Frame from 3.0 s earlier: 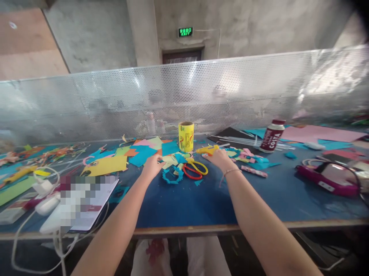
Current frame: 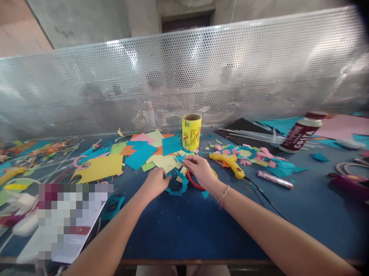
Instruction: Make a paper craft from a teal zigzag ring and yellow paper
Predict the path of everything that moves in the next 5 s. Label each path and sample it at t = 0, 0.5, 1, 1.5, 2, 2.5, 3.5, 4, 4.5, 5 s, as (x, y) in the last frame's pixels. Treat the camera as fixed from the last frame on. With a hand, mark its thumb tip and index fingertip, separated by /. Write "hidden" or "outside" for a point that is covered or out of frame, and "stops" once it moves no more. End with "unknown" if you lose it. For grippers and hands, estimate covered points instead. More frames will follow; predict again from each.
teal zigzag paper ring: (177, 184) (177, 181) (181, 176) (182, 175) (182, 177) (182, 174) (179, 175) (178, 174) (179, 176) (181, 178)
small pale yellow paper strip: (183, 169) (178, 164) (177, 166) hidden hidden hidden hidden hidden hidden hidden
left hand: (168, 175)/(165, 178) (171, 172)/(167, 173) (173, 168)/(169, 171) (175, 170)/(171, 172) (175, 171)/(172, 171) (174, 167)/(170, 169) (170, 164)/(166, 168) (169, 164)/(165, 168) (171, 166)/(167, 169) (173, 168)/(169, 170)
right hand: (182, 161)/(183, 159) (180, 165)/(182, 163) (179, 167)/(182, 165) (179, 166)/(182, 165) (180, 167)/(183, 165) (188, 156)/(185, 158) (182, 164)/(185, 160) (184, 164)/(182, 164) (180, 166)/(182, 165) (183, 163)/(183, 165)

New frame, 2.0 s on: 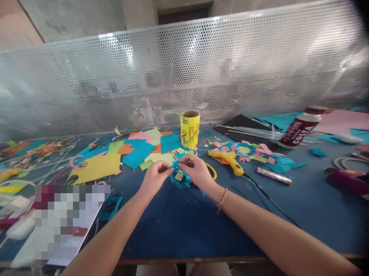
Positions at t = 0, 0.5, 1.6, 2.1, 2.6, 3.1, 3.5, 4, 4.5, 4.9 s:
left hand: (173, 169)/(170, 169) (172, 166)/(168, 167) (168, 163)/(164, 167) (167, 162)/(163, 166) (169, 164)/(165, 168) (172, 166)/(167, 168) (174, 170)/(169, 168) (174, 168)/(173, 167) (171, 165)/(170, 168) (171, 165)/(170, 167)
right hand: (178, 165)/(181, 163) (186, 154)/(183, 156) (181, 162)/(183, 158) (182, 162)/(181, 162) (179, 164)/(180, 164) (181, 161)/(182, 163) (181, 160)/(182, 162) (178, 164)/(179, 166) (182, 166)/(180, 161) (180, 166)/(178, 161)

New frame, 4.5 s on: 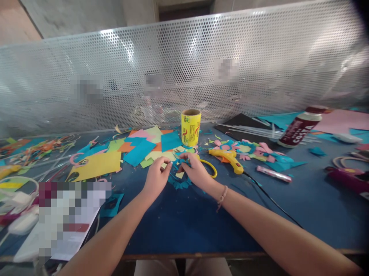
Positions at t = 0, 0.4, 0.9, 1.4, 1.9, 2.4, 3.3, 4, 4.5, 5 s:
teal zigzag paper ring: (180, 176) (180, 176) (179, 176) (179, 176) (179, 176) (180, 177) (180, 169) (178, 175) (178, 173) (180, 168)
right hand: (183, 164)/(181, 158) (181, 164)/(179, 159) (180, 164)/(177, 159) (180, 165)/(178, 160) (177, 165)/(178, 160) (179, 166)/(179, 160) (183, 157)/(185, 152) (181, 161)/(182, 155) (181, 161)/(183, 154) (184, 158)/(187, 153)

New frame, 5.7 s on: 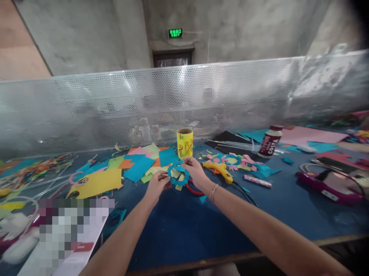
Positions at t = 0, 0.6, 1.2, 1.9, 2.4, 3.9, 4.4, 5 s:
teal zigzag paper ring: (178, 175) (178, 175) (179, 174) (172, 167) (174, 165) stops
left hand: (173, 176)/(169, 175) (174, 177)/(167, 179) (174, 178)/(169, 178) (172, 175)/(169, 176) (175, 176)/(172, 177) (175, 176)/(173, 177) (175, 176)/(172, 176) (176, 178)/(176, 179)
right hand: (181, 165)/(184, 161) (182, 167)/(186, 166) (183, 169)/(182, 165) (177, 176)/(174, 178) stops

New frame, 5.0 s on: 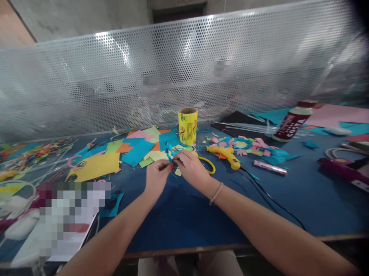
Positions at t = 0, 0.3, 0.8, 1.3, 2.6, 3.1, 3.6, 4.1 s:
teal zigzag paper ring: (174, 152) (174, 152) (174, 153) (173, 152) (169, 151) (170, 152) (169, 153) (166, 153)

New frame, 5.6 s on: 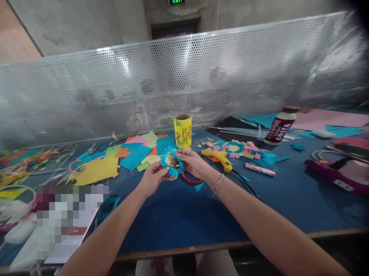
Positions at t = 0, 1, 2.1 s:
teal zigzag paper ring: (172, 163) (168, 169) (167, 175)
left hand: (169, 167)/(169, 168) (158, 157)/(162, 165) (162, 160)/(161, 168)
right hand: (176, 153)/(176, 153) (168, 163)/(175, 163) (167, 164)/(169, 168)

